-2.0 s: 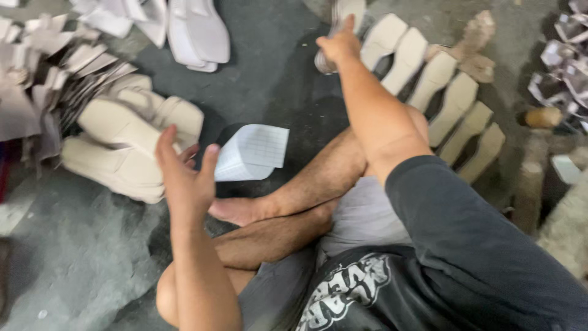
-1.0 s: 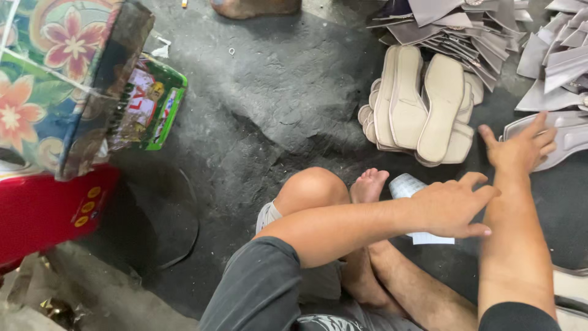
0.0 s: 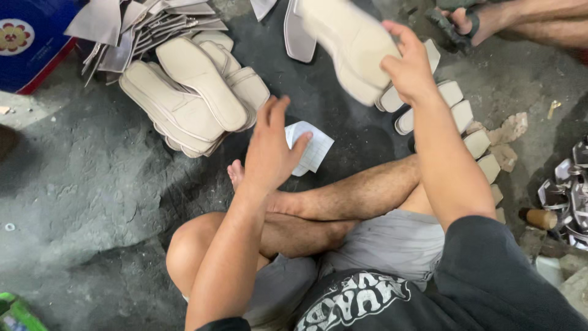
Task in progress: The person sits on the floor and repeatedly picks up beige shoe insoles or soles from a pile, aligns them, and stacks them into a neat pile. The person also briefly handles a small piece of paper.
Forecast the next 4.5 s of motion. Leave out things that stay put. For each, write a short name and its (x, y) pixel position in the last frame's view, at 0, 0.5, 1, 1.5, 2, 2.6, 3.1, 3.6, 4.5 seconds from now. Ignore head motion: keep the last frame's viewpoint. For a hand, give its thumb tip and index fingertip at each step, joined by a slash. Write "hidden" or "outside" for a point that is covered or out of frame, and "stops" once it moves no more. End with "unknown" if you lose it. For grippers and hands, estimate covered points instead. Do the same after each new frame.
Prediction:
stack of beige insoles with lilac backs: (347, 46) (340, 123) (308, 91) (351, 95) (345, 101) (310, 94) (310, 118) (353, 106) hidden
single beige insole with lilac back: (300, 29) (300, 29) (320, 22) (396, 131) hidden hidden hidden hidden hidden
left hand: (309, 136)/(285, 97) (336, 147)/(339, 134) (263, 95)/(289, 89) (313, 100)/(318, 101) (332, 122)/(316, 104) (296, 100)/(302, 85) (281, 100)/(261, 77) (288, 102)/(239, 73) (492, 264)/(530, 240)
right hand: (381, 61)/(380, 27) (341, 54)/(335, 38) (307, 53)/(313, 30) (433, 59)/(419, 59) (364, 101)/(373, 71) (330, 136)/(337, 82) (328, 177)/(319, 114) (327, 163)/(315, 105) unknown

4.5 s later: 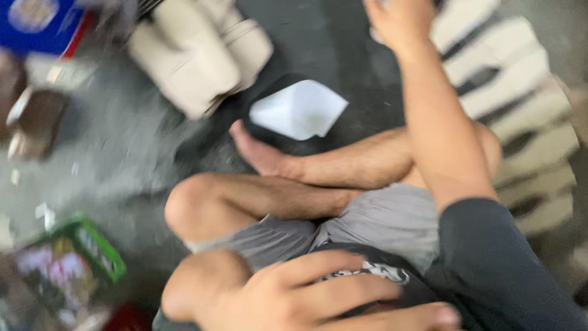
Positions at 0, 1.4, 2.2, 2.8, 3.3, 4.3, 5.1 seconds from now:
stack of beige insoles: hidden (183, 74) (198, 61) (207, 42) (264, 4) (180, 58) (213, 45)
stack of beige insoles: hidden hidden hidden (207, 61) (226, 55) (175, 49) (189, 48)
left hand: (363, 330)/(418, 314) (264, 73)/(245, 59) (245, 59)/(265, 35) (217, 71)/(235, 58) (195, 70)/(234, 61) (217, 72)/(209, 53) (224, 74)/(213, 59)

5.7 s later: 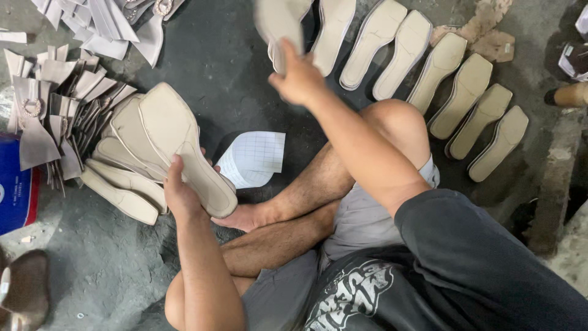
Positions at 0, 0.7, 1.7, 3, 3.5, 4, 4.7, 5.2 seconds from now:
stack of beige insoles: (280, 28) (334, 22) (321, 55) stops
stack of beige insoles: (184, 147) (178, 145) (129, 192) (288, 7) (282, 50) stops
single beige insole: hidden hidden hidden (124, 162) (124, 162) (130, 154) (200, 104) (198, 109)
bundle of beige insoles: hidden hidden hidden (116, 186) (116, 186) (127, 167) (109, 184) (100, 192)
left hand: (177, 157)/(190, 146) (188, 157)/(193, 142) (74, 196)/(90, 150) (177, 144)/(158, 132) (226, 156)/(206, 147) (159, 153)/(122, 152) (156, 179)/(98, 186) (157, 196)/(100, 214)
right hand: (272, 80)/(285, 36) (311, 47)/(343, 19) (220, 206)/(181, 183) (276, 22)/outside (211, 102)/(211, 81) (198, 172)/(163, 141) (250, 130)/(235, 96) (239, 106)/(238, 94)

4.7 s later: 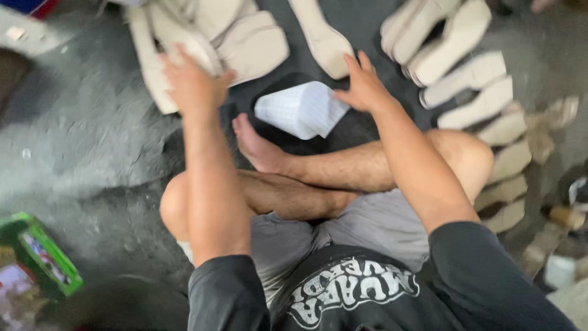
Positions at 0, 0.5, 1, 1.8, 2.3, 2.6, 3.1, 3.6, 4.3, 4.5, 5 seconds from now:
single beige insole: (322, 35) (323, 39) (354, 37) (353, 71) stops
bundle of beige insoles: (170, 51) (151, 52) (141, 51) (216, 19) (329, 104) (295, 71) (229, 79) (219, 78) (213, 35) (267, 62) (278, 61)
left hand: (228, 77)/(170, 45) (215, 95)/(148, 75) (177, 89)/(169, 71) (238, 82)/(234, 48) (279, 122)/(311, 91) (252, 79)/(283, 61) (243, 93)/(255, 54) (263, 83)/(274, 39) (251, 81)/(252, 72) (291, 77)/(287, 71) (293, 59)/(294, 61)
right hand: (339, 91)/(349, 50) (352, 63)/(359, 51) (400, 19)/(395, 14) (415, 9)/(417, 11) (340, 130)/(320, 95) (302, 118)/(314, 68) (294, 139)/(305, 83) (283, 146)/(287, 97) (347, 68)/(401, 27) (357, 52)/(400, 33) (324, 93)/(376, 52)

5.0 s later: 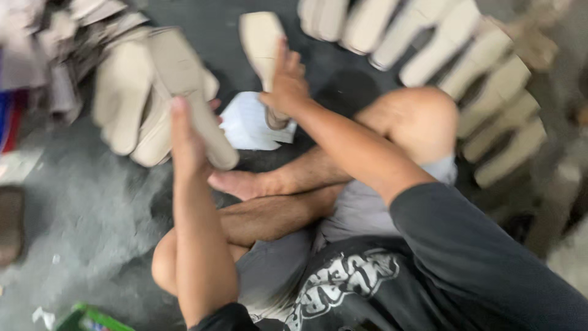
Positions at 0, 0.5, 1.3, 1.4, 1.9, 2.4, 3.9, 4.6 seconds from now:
bundle of beige insoles: (191, 97) (192, 91) (164, 100) (159, 82) (168, 91) (295, 89) (248, 91) (246, 92)
left hand: (175, 100)/(195, 94) (211, 112)/(182, 93) (187, 109)/(165, 101) (184, 109)/(169, 102) (195, 109)/(162, 99) (285, 130)/(272, 89) (274, 121)/(244, 93) (271, 121)/(251, 90)
right hand: (261, 99)/(285, 37) (223, 127)/(216, 71) (229, 152)/(198, 86) (233, 142)/(209, 70) (242, 146)/(216, 91) unknown

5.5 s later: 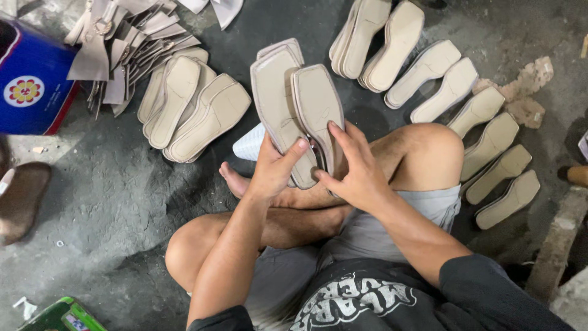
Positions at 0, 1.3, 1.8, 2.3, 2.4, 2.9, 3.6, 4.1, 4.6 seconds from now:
bundle of beige insoles: (294, 112) (313, 93) (299, 98) (283, 58) (279, 51) (265, 55) (278, 53) stops
small stack of beige insoles: (320, 115) (504, 127) (496, 132) (484, 139) stops
stack of beige insoles: (210, 118) (210, 118) (210, 118) (210, 118) (210, 118) (205, 107) (241, 81) (250, 80) (242, 85)
left hand: (301, 139)/(294, 117) (274, 114)/(299, 113) (306, 115)/(316, 118) (230, 112)/(205, 93) (213, 113)/(188, 91) (201, 126)/(191, 111) (251, 109)/(248, 93) (254, 110)/(246, 87) (252, 113)/(240, 100)
right hand: (321, 175)/(338, 121) (474, 137)/(517, 122) (344, 155)/(351, 111) (296, 99)/(291, 52) (296, 100)/(294, 57) (281, 92)/(281, 63) (261, 108)/(259, 86) (272, 94)/(267, 83) (261, 111)/(261, 92)

